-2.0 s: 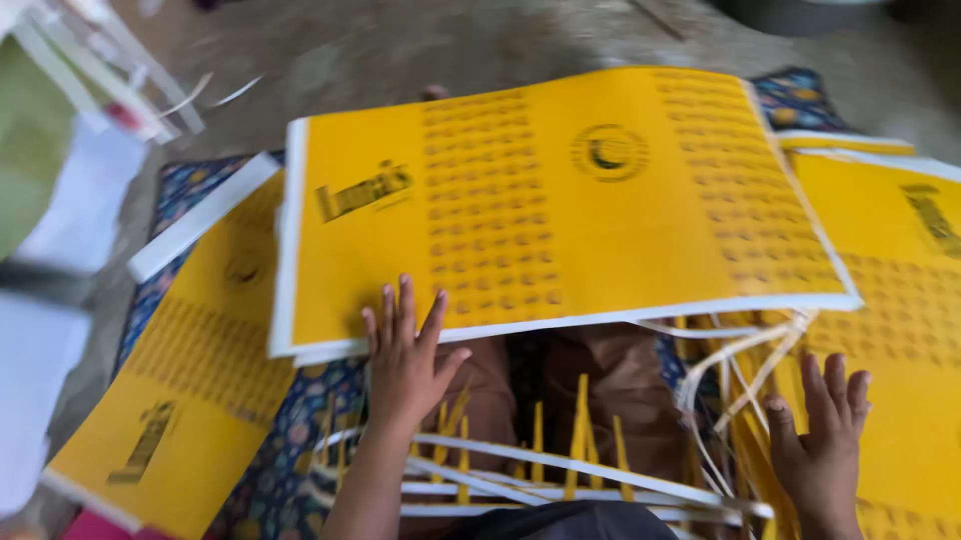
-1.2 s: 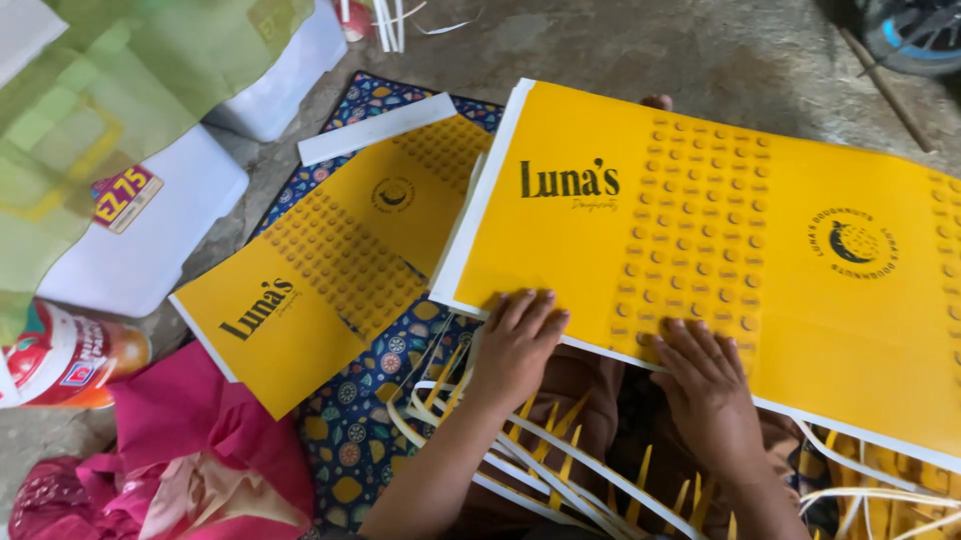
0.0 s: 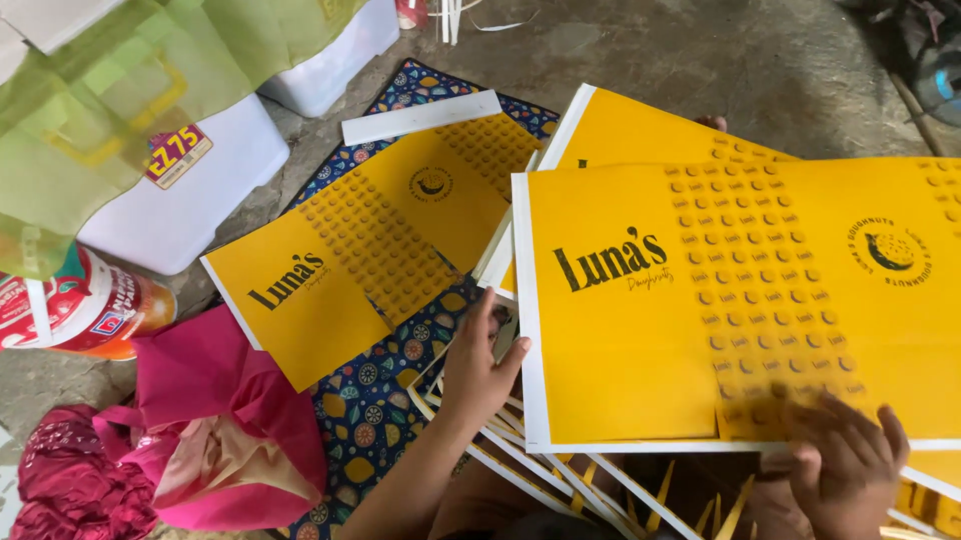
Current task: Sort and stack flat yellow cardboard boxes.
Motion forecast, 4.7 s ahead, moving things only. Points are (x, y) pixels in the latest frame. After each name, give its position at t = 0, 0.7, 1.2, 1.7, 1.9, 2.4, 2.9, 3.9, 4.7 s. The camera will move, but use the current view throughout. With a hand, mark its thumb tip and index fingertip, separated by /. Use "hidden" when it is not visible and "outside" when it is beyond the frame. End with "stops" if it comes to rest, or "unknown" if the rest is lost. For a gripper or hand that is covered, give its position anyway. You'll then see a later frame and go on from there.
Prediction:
yellow Luna's flat cardboard box: (826, 300) (850, 360) (838, 350) (844, 347) (842, 348) (854, 351) (869, 358) (875, 365) (891, 361)
white cardboard trim strip: (676, 447) (588, 395) (583, 400) (584, 399) (584, 402) (583, 407) (543, 379) (548, 395) (540, 373)
left hand: (527, 337)/(489, 285) (555, 321)/(549, 318) (537, 298)/(542, 309) (555, 330)/(539, 325) (585, 395)/(580, 386) (571, 397)/(570, 388) (555, 399)/(553, 379) (553, 374)/(540, 346) (531, 369)/(492, 332)
right hand: (810, 440)/(796, 419) (644, 334)/(643, 289) (640, 332)/(641, 288) (638, 322)/(643, 279) (640, 319)/(645, 279) (641, 316)/(647, 276) (652, 291)/(663, 258) (682, 346)/(696, 303) (739, 340)/(720, 347)

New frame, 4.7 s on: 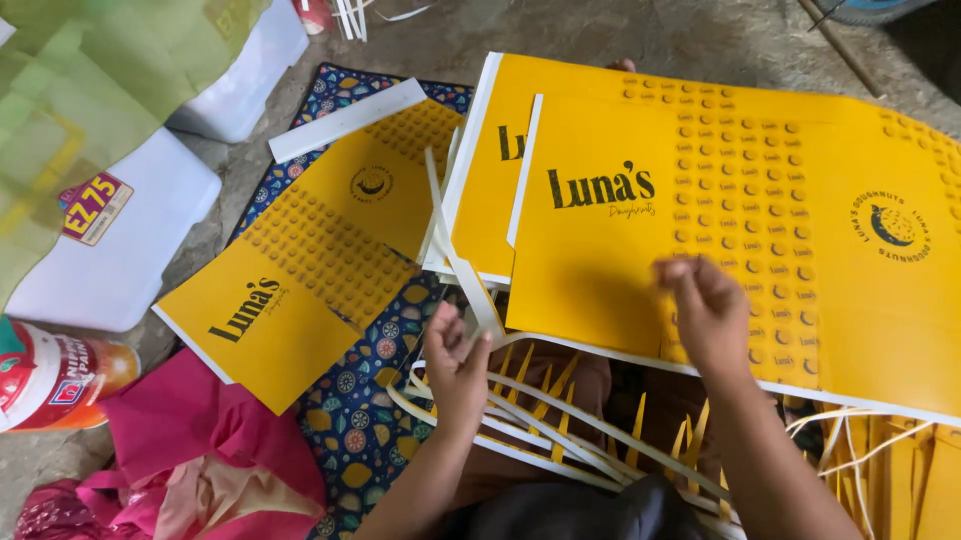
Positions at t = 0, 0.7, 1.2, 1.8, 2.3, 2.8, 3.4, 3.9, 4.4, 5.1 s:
yellow Luna's flat cardboard box: (811, 247) (822, 255) (827, 262) (812, 308) (786, 326) (769, 326) (732, 335) (715, 307) (713, 311) (706, 304)
white cardboard trim strip: (503, 337) (672, 376) (717, 381) (759, 444) (757, 484) (740, 516) (721, 537) (678, 516) (688, 522) outside
left hand: (487, 334)/(445, 307) (611, 227)/(604, 190) (615, 230)/(607, 189) (593, 263)/(592, 215) (790, 284)/(772, 223) (802, 285)/(783, 225) (732, 295)/(730, 237) (702, 279)/(708, 227) (804, 291)/(793, 231) (805, 292)/(793, 232)
right hand: (676, 261)/(661, 272) (599, 366)/(584, 383) (687, 378)/(673, 384) (780, 433)/(762, 437) (741, 482)/(712, 503) (720, 507)/(684, 519) outside outside outside outside

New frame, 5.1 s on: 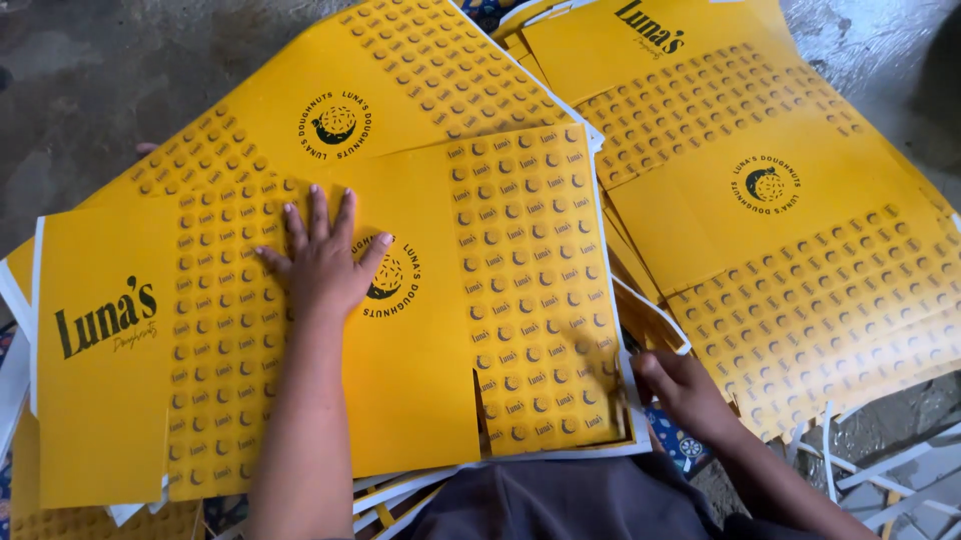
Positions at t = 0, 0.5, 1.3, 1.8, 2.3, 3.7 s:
yellow Luna's flat cardboard box: (323, 322) (320, 321) (318, 311) (310, 310) (307, 308) (550, 173)
white cardboard trim strip: (601, 450) (632, 421) (617, 377) (626, 354) (624, 307) (623, 380)
left hand: (386, 233)/(346, 191) (384, 228)/(348, 192) (384, 227)/(347, 193) (383, 229)/(346, 195) (379, 230)/(343, 196) (474, 241)/(447, 183)
right hand: (642, 357)/(645, 390) (607, 336)/(634, 359) (598, 260)/(600, 282) (613, 231)/(606, 242) (633, 140)/(621, 161) (780, 305)/(777, 313)

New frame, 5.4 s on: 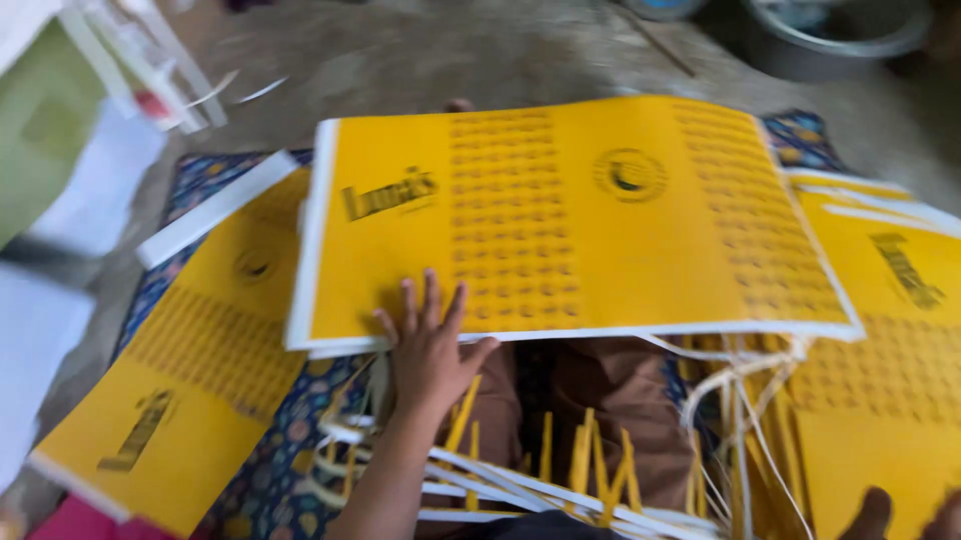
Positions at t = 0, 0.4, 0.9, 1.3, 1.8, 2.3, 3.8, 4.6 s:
yellow Luna's flat cardboard box: (571, 222) (564, 197) (535, 189) (527, 196) (566, 254) (617, 260) (611, 260) (623, 254)
white cardboard trim strip: (526, 334) (526, 334) (502, 318) (468, 324) (515, 441) (433, 384) (426, 386) (415, 374)
left hand: (494, 341)/(462, 284) (408, 340)/(392, 300) (364, 332)/(369, 300) (353, 358)/(341, 338) (353, 375)/(358, 378) (414, 391)/(417, 395) (348, 344)/(335, 337) (359, 363)/(364, 352)
right hand: (843, 463)/(918, 455) (550, 348)/(544, 308) (539, 310)/(526, 286) (555, 321)/(548, 322) (636, 353)/(619, 324) (472, 286)/(464, 240) (456, 288)/(453, 245) (450, 252)/(458, 218)

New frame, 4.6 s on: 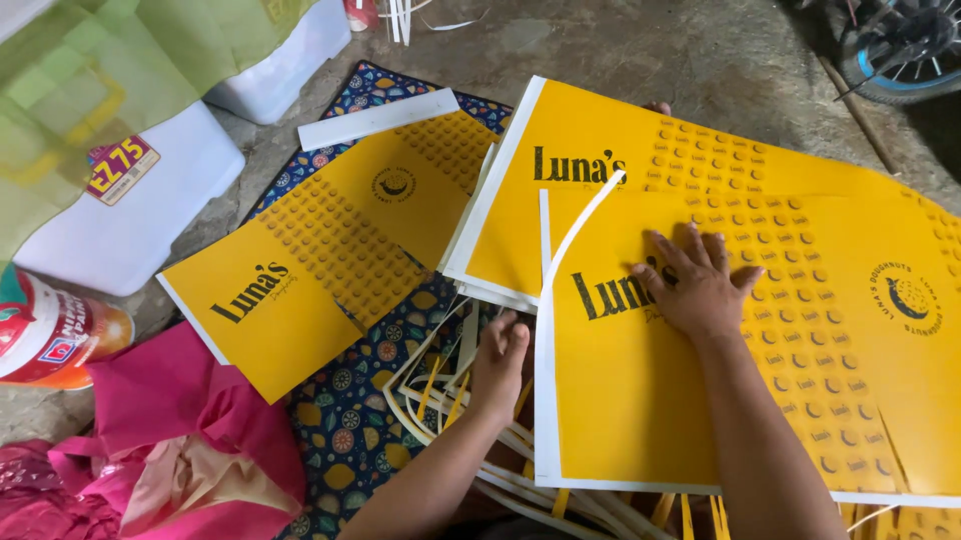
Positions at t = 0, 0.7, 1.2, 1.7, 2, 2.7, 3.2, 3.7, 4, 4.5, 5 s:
yellow Luna's flat cardboard box: (833, 342) (836, 349) (849, 362) (841, 363) (845, 364) (837, 375) (847, 384) (821, 389) (821, 382) (743, 378) (706, 364)
white cardboard trim strip: (545, 360) (534, 390) (525, 368) (509, 380) (512, 387) (682, 463) (683, 474) (700, 498) (702, 515) (668, 516) (655, 528)
left hand: (523, 328)/(513, 319) (533, 361)/(531, 365) (513, 347)/(497, 331) (519, 393)/(491, 345) (507, 393)/(470, 346) (702, 310)/(692, 260) (703, 315)/(694, 263) (691, 312)/(681, 261) (690, 317)/(683, 263) (630, 290)/(619, 268) (807, 379)/(796, 312)
right hand: (638, 264)/(652, 237) (643, 253)/(663, 229) (656, 243)/(679, 222) (655, 235)/(678, 218) (688, 234)/(705, 216) (667, 440)/(639, 454) (687, 482)/(652, 484) (748, 512)/(716, 516) outside outside outside

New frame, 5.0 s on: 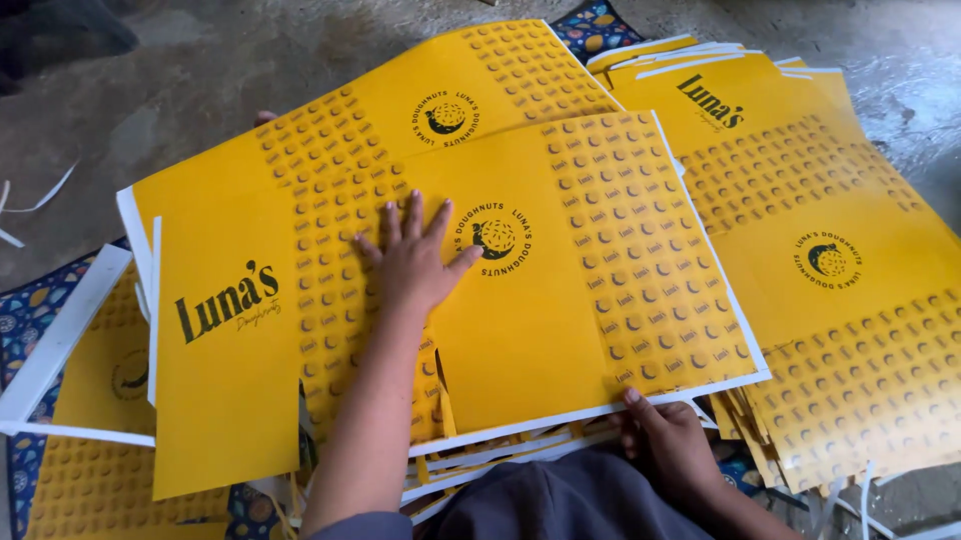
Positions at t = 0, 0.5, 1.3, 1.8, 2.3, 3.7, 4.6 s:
yellow Luna's flat cardboard box: (428, 293) (400, 292) (379, 298) (375, 303) (377, 303) (371, 298) (368, 296)
white cardboard trim strip: (518, 428) (575, 429) (563, 456) (604, 454) (665, 394) (668, 338) (659, 350)
left hand: (479, 244)/(444, 198) (450, 257)/(425, 206) (419, 271)/(400, 218) (421, 273)/(402, 220) (428, 275)/(406, 224) (423, 277)/(402, 225) (417, 280)/(399, 226)
right hand: (628, 391)/(617, 411) (731, 381)/(688, 405) (664, 429)/(682, 449) (677, 395)/(666, 411) (658, 351)/(671, 373) (643, 203)/(636, 220) (649, 274)/(644, 266)

